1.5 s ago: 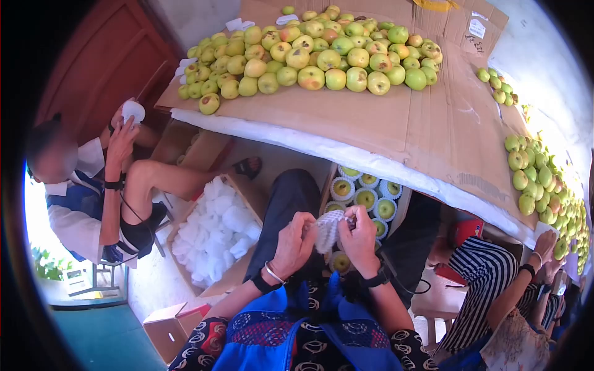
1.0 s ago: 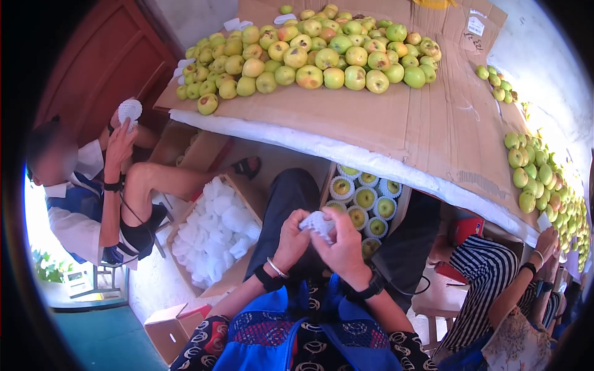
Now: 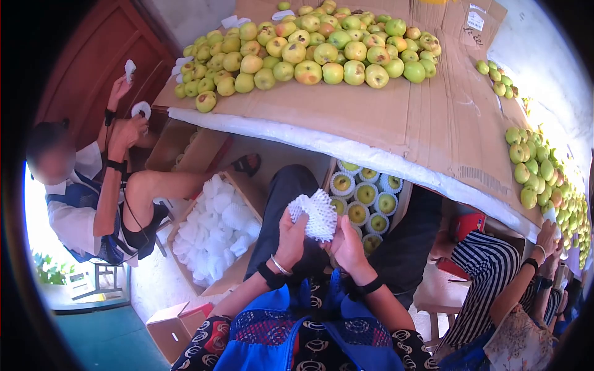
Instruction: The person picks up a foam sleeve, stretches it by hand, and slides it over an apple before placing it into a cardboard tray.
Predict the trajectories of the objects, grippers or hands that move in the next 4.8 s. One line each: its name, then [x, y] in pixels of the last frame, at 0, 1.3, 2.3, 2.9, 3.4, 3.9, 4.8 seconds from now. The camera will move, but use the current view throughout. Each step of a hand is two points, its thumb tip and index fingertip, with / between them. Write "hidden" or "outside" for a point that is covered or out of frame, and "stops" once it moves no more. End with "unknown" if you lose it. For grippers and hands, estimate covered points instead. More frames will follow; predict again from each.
white foam net sleeve: [315, 215] [334, 217] [327, 214] [340, 234] [336, 228] [328, 212] [316, 200]
left hand: [308, 213]/[307, 212] [303, 221]/[303, 215] [324, 234]/[325, 220] [344, 259]/[340, 258] [339, 252]/[340, 251] [327, 230]/[318, 222] [304, 206]/[303, 194]
right hand: [337, 221]/[324, 219] [358, 214]/[359, 210] [371, 213]/[369, 197] [348, 209]/[342, 218] [339, 211]/[331, 209] [341, 216]/[350, 205] [315, 203]/[319, 199]

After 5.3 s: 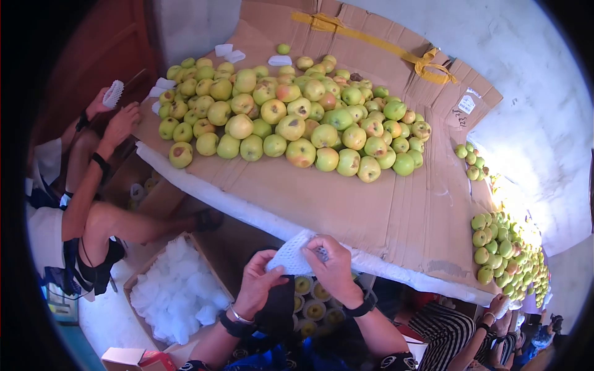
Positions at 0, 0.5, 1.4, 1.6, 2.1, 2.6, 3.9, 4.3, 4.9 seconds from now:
white foam net sleeve: [294, 255] [259, 247] [322, 167] [324, 168] [335, 180] [340, 191] [337, 217] [339, 225] [344, 224]
yellow-green apple: [348, 162] [348, 162] [348, 162] [348, 162] [348, 182] [351, 190] [353, 212] stops
large yellow-green apple: [301, 153] [301, 153] hidden hidden [297, 158] [303, 162] [289, 179] [297, 181] [297, 181]
pale yellow apple: [368, 169] [368, 169] [368, 169] [368, 169] [370, 179] [373, 187] [380, 203] stops
yellow-green apple: [324, 136] [324, 136] [326, 136] [327, 138] [331, 145] [331, 157] [319, 193] [326, 192] [330, 191]
bright green apple: hidden hidden hidden hidden hidden hidden hidden [377, 161] [410, 196]
left hand: [281, 267]/[279, 255] [248, 241]/[245, 239] [329, 137]/[329, 126] [331, 138]/[329, 126] [339, 148]/[333, 131] [344, 162]/[341, 144] [327, 207]/[335, 192] [335, 214]/[345, 193] [351, 228]/[355, 199]
right hand: [305, 253]/[311, 246] [357, 125]/[379, 114] [344, 126]/[351, 121] [344, 129]/[353, 122] [343, 137]/[352, 130] [345, 146]/[352, 139] [354, 177]/[359, 152] [378, 178]/[385, 155] [409, 211]/[417, 191]

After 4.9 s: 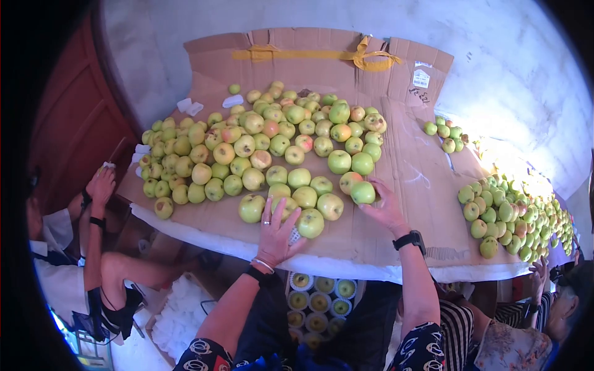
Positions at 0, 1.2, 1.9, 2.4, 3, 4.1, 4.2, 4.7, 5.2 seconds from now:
white foam net sleeve: [295, 237] [287, 234] [254, 251] [286, 303] [317, 314] [314, 325] [310, 325] [302, 328] [322, 321]
yellow-green apple: [310, 223] [310, 223] [308, 223] [354, 301] [338, 333] [323, 334] [322, 334] [321, 338] [331, 331]
left hand: [304, 238]/[298, 211] [279, 237]/[272, 225] [240, 250]/[237, 249] [274, 302]/[284, 294] [304, 317]/[306, 310] [311, 330]/[309, 322] [309, 328]/[308, 322] [317, 338]/[317, 332] [324, 347]/[324, 340]
right hand: [362, 209]/[368, 186] [375, 256]/[379, 243] [299, 238]/[321, 214] [357, 319]/[356, 283] [348, 347]/[332, 326] [319, 346]/[327, 324] [318, 347]/[325, 327] [312, 350]/[324, 326] [319, 340]/[338, 321]

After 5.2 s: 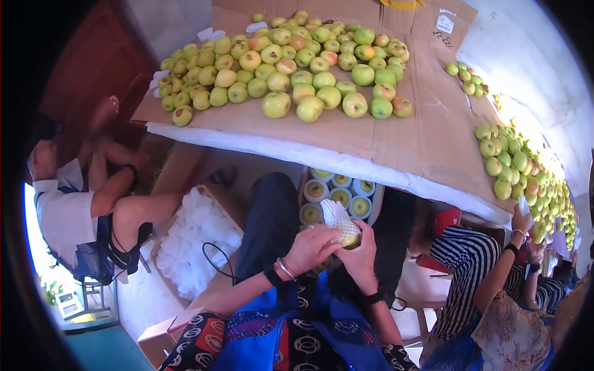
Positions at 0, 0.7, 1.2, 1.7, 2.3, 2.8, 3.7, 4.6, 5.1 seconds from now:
white foam net sleeve: [340, 221] [319, 212] [320, 228] [320, 221] [326, 220] [334, 216] [338, 226] [328, 235] [351, 226]
yellow-green apple: [347, 237] [318, 217] [320, 231] [319, 226] [325, 225] [333, 222] [338, 230] [325, 236] [347, 227]
left hand: [340, 251]/[341, 240] [311, 216]/[313, 203] [320, 228]/[318, 211] [318, 230]/[313, 216] [320, 232]/[315, 212] [316, 230]/[314, 224] [316, 228]/[307, 200] [317, 212]/[328, 207] [351, 203]/[353, 197]
right hand: [334, 246]/[356, 224] [330, 232]/[340, 217] [336, 230]/[337, 226] [323, 233]/[325, 228] [324, 236]/[336, 217] [336, 233]/[340, 216] [335, 238]/[337, 216] [325, 243]/[321, 223] [347, 229]/[339, 211]

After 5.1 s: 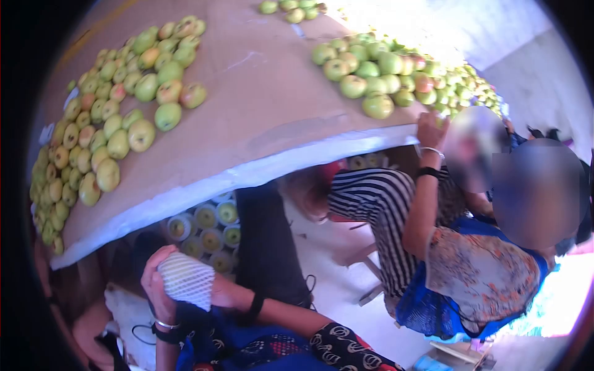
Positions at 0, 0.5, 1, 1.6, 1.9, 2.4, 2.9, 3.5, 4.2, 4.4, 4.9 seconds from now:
white foam net sleeve: [187, 280] [193, 270] [185, 276] [189, 285] [186, 279] [182, 277] [178, 269] [180, 292] [176, 285] [170, 288] [167, 286]
yellow-green apple: [187, 281] [193, 270] [185, 277] [189, 285] [186, 279] [182, 277] [179, 268] [181, 292] [174, 285] [168, 289] [167, 285]
left hand: [157, 274]/[168, 253] [161, 264]/[175, 246] [154, 266]/[167, 251] [168, 282]/[173, 265] [168, 282]/[171, 262] [160, 274]/[168, 258] [153, 260]/[166, 249] [156, 279]/[170, 276] [151, 275]/[168, 267] [147, 275]/[168, 263] [145, 276]/[163, 262]
right hand: [189, 281]/[176, 264] [198, 277]/[185, 266] [193, 280]/[186, 271] [197, 283]/[190, 278] [193, 277]/[190, 270] [191, 277]/[190, 272] [191, 276]/[190, 252] [185, 285]/[185, 283] [200, 265]/[196, 257] [185, 308]/[176, 296] [183, 303]/[179, 296]

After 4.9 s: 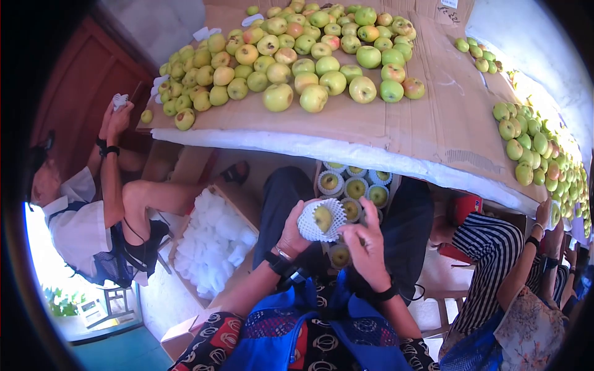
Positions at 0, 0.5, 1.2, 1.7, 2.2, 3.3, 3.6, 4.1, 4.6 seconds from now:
white foam net sleeve: [321, 220] [322, 226] [322, 228] [286, 213] [280, 202] [276, 199] [276, 199] [308, 214] [302, 203]
yellow-green apple: [322, 219] [325, 226] [325, 228] [286, 212] [280, 203] [276, 200] [276, 200] [306, 214] [301, 203]
left hand: [297, 199]/[323, 199] [304, 200]/[326, 200] [304, 203]/[323, 203] [265, 195]/[292, 190] [259, 190]/[289, 184] [259, 189]/[288, 184] [258, 190]/[287, 184] [295, 203]/[300, 191] [298, 196]/[291, 185]
right hand: [336, 241]/[338, 233] [325, 240]/[339, 212] [322, 241]/[337, 216] outside outside outside outside [405, 357]/[420, 352] [489, 280]/[451, 304]

